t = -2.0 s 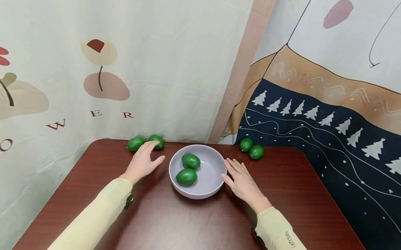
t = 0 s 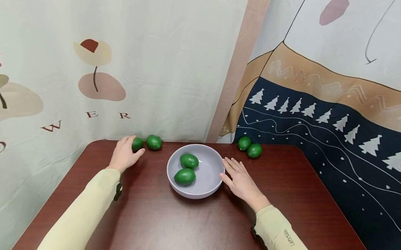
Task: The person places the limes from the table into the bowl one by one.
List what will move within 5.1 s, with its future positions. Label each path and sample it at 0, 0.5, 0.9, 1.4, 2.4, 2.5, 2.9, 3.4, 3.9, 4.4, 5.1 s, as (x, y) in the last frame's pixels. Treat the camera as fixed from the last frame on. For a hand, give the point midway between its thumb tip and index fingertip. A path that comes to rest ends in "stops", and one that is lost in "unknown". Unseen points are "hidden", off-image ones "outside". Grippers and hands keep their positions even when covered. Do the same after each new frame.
green lime: (135, 144) (135, 144) (136, 143) (136, 144) (138, 147) (139, 147) (139, 147) (141, 148) (143, 150) (145, 151) (151, 151)
left hand: (133, 143) (130, 143) (129, 143) (128, 143) (131, 147) (131, 147) (132, 147) (134, 149) (136, 150) (139, 151) (145, 152)

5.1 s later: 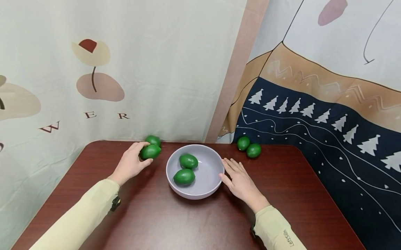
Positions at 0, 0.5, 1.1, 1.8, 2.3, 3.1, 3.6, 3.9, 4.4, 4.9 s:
green lime: (150, 151) (155, 152) (161, 153) (171, 161) (178, 166) (183, 172) (185, 175) (187, 178) (187, 180) (188, 181)
left hand: (144, 153) (150, 152) (155, 154) (166, 163) (172, 168) (178, 173) (181, 177) (182, 179) (183, 182) (184, 182)

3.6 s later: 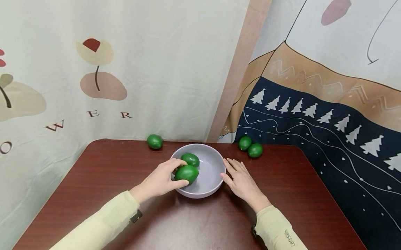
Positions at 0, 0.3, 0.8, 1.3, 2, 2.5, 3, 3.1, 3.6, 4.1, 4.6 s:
green lime: (187, 174) (188, 176) (189, 179) (189, 180) (191, 183) stops
left hand: (182, 176) (183, 178) (185, 180) (185, 181) (187, 184) (188, 186) (186, 185) (185, 185) (184, 182) (185, 181) (182, 174)

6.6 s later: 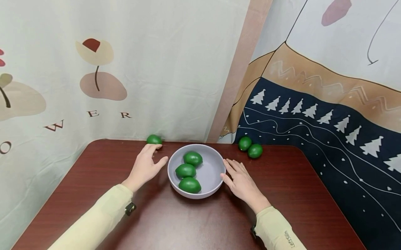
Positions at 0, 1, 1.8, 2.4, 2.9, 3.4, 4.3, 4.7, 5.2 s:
left hand: (158, 152) (151, 146) (149, 142) (148, 140) (148, 139) (148, 141) stops

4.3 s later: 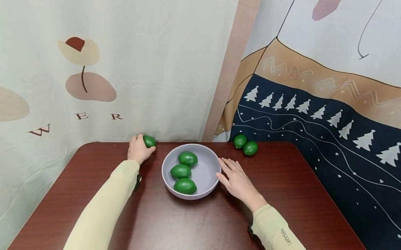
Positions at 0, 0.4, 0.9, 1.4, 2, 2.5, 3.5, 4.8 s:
green lime: (148, 142) (148, 142) (148, 143) (150, 144) (153, 145) (157, 146) (177, 156) (190, 166)
left hand: (142, 141) (142, 142) (143, 144) (145, 145) (148, 145) (153, 146) (172, 157) (185, 168)

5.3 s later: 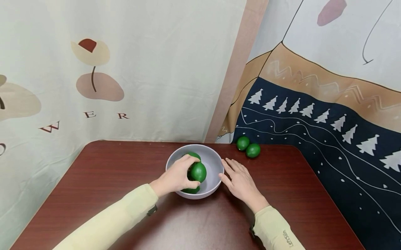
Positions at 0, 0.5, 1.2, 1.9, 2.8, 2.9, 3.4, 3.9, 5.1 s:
green lime: (198, 172) (201, 173) (205, 176) (207, 180) stops
left hand: (194, 174) (197, 174) (201, 176) (203, 181) (203, 181) (202, 181) (200, 181) (195, 176) (170, 167)

